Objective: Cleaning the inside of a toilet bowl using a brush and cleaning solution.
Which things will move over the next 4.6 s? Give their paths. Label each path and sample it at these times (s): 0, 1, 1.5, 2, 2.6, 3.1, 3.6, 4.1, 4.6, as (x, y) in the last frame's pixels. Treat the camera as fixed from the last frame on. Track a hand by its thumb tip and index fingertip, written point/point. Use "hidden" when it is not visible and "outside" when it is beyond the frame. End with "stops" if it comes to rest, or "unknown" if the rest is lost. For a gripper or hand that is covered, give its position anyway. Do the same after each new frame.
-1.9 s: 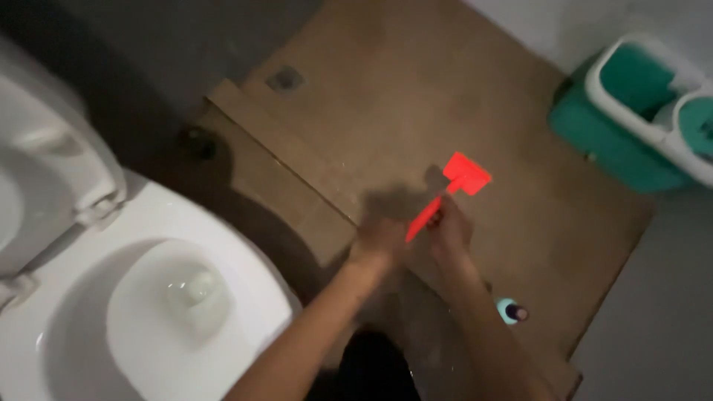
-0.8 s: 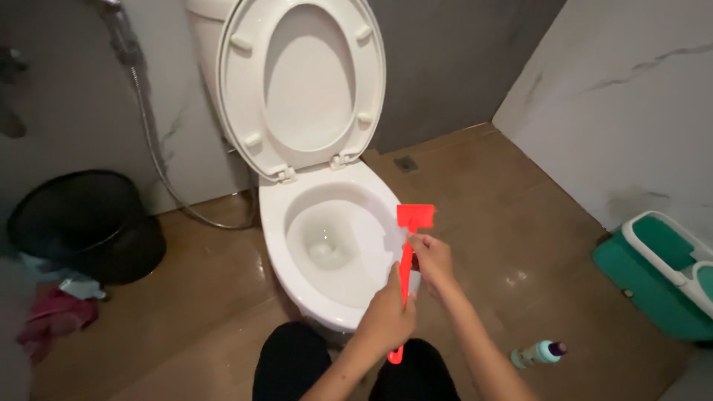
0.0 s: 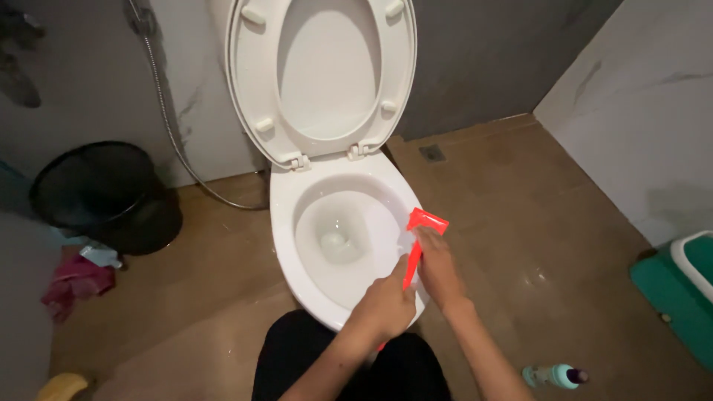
red toilet brush: (412, 265) (407, 241) (374, 210) (364, 198) (386, 185) (359, 190) (318, 202) (301, 215) (295, 219)
left hand: (411, 288)/(402, 254) (406, 251)/(405, 224) (372, 216)/(374, 193) (357, 204)/(360, 179) (376, 191)/(383, 167) (348, 196)/(356, 169) (311, 211)/(312, 184) (299, 224)/(300, 198) (292, 228)/(291, 200)
right hand: (416, 250)/(415, 229) (413, 223)/(407, 206) (386, 194)/(380, 180) (373, 185)/(367, 174) (391, 176)/(391, 168) (369, 177)/(368, 169) (327, 184)/(323, 174) (314, 194)/(309, 181) (311, 196)/(304, 188)

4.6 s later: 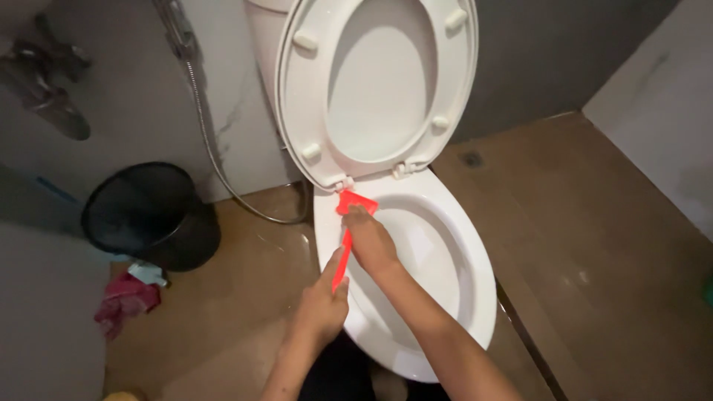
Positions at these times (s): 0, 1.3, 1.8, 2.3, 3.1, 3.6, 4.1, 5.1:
red toilet brush: (342, 262) (338, 264) (326, 275) (318, 282) (328, 296) (340, 262) (388, 260) (490, 314)
left hand: (344, 281)/(339, 244) (342, 284)/(332, 245) (330, 298)/(316, 260) (322, 305)/(312, 264) (330, 325)/(322, 280) (340, 282)/(330, 244) (389, 283)/(380, 243) (513, 347)/(492, 298)
right hand: (356, 230)/(348, 220) (342, 229)/(339, 225) (330, 237)/(325, 231) (324, 240)/(322, 240) (336, 257)/(332, 254) (349, 231)/(344, 225) (394, 231)/(390, 224) (483, 283)/(475, 273)

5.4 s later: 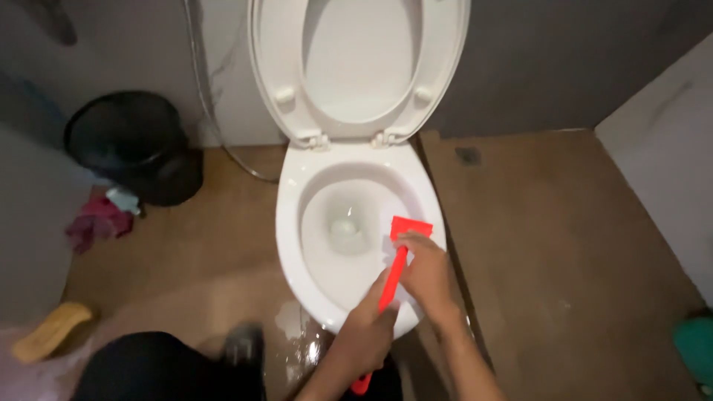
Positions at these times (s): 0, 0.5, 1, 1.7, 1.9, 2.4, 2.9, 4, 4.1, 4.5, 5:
red toilet brush: (392, 283) (402, 307) (402, 308) (279, 242) (268, 238) (259, 177) (256, 179) (306, 310) (295, 290) (259, 224) (262, 298)
left hand: (393, 304)/(390, 268) (404, 354)/(394, 291) (394, 366)/(401, 297) (293, 281)/(277, 245) (270, 272)/(242, 223) (255, 218)/(231, 175) (255, 231)/(230, 181) (326, 371)/(302, 318) (311, 350)/(295, 297) (270, 271)/(241, 221) (260, 375)/(249, 287)
right hand: (394, 259)/(398, 244) (396, 276)/(398, 264) (395, 277)/(407, 254) (271, 217)/(265, 200) (263, 218)/(256, 204) (255, 157)/(254, 148) (254, 158)/(252, 148) (300, 295)/(288, 277) (288, 270)/(279, 259) (265, 203)/(260, 196) (263, 289)/(261, 270)

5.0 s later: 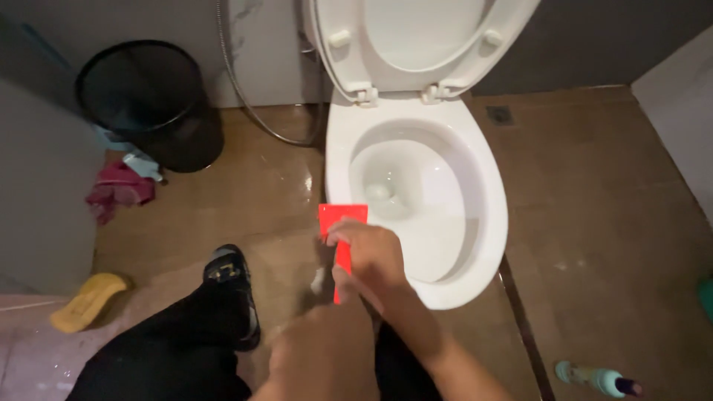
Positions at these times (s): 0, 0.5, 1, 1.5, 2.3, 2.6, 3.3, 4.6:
red toilet brush: (342, 278) (393, 304) (453, 312) (486, 274) (494, 232) (483, 214) (460, 222) (455, 227)
left hand: (359, 362)/(328, 268) (386, 400)/(386, 298) (424, 375)/(440, 302) (463, 331)/(470, 262) (497, 288)/(481, 226) (494, 272)/(469, 210) (466, 270)/(433, 215) (441, 270)/(436, 221)
right hand: (337, 268)/(334, 247) (385, 286)/(383, 273) (457, 288)/(462, 276) (501, 247)/(491, 236) (497, 211)/(486, 194) (485, 186)/(472, 177) (469, 188)/(463, 187) (480, 225)/(473, 221)

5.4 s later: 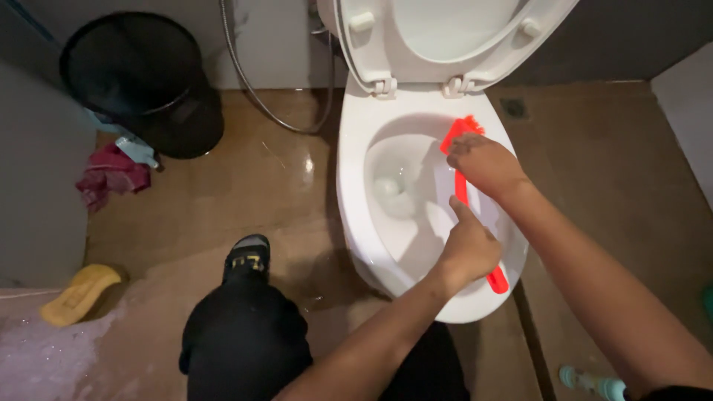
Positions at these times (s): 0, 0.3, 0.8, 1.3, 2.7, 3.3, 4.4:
red toilet brush: (462, 192) (457, 208) (403, 219) (404, 202) (368, 183) (389, 169) (437, 203)
left hand: (490, 242)/(445, 201) (461, 244)/(436, 207) (378, 204)/(381, 209) (383, 168)/(383, 180) (378, 236)/(367, 220) (373, 201)/(370, 197) (411, 218)/(412, 221)
right hand: (465, 165)/(455, 159) (478, 196)/(475, 191) (432, 255)/(433, 248) (412, 248)/(421, 237) (360, 154)/(363, 142) (402, 129)/(399, 132) (444, 207)/(446, 208)

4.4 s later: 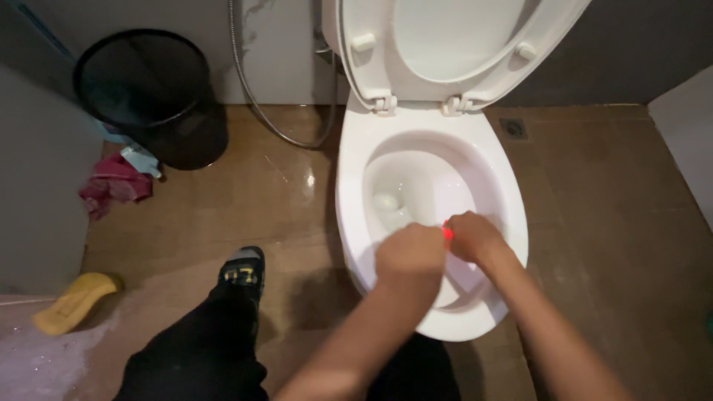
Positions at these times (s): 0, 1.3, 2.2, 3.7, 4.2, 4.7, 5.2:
red toilet brush: (446, 234) (451, 248) (435, 240) (445, 260) (446, 218) (437, 220) (440, 200)
left hand: (420, 251)/(421, 253) (449, 272)/(452, 269) (429, 260)/(428, 260) (421, 286)/(433, 248) (431, 258)/(432, 216) (432, 269)/(418, 222) (467, 262)/(468, 258)
right hand: (451, 236)/(453, 237) (456, 253)/(456, 255) (430, 243)/(433, 235) (473, 258)/(471, 258) (471, 209)/(463, 206) (436, 199)/(448, 215) (427, 207)/(435, 206)

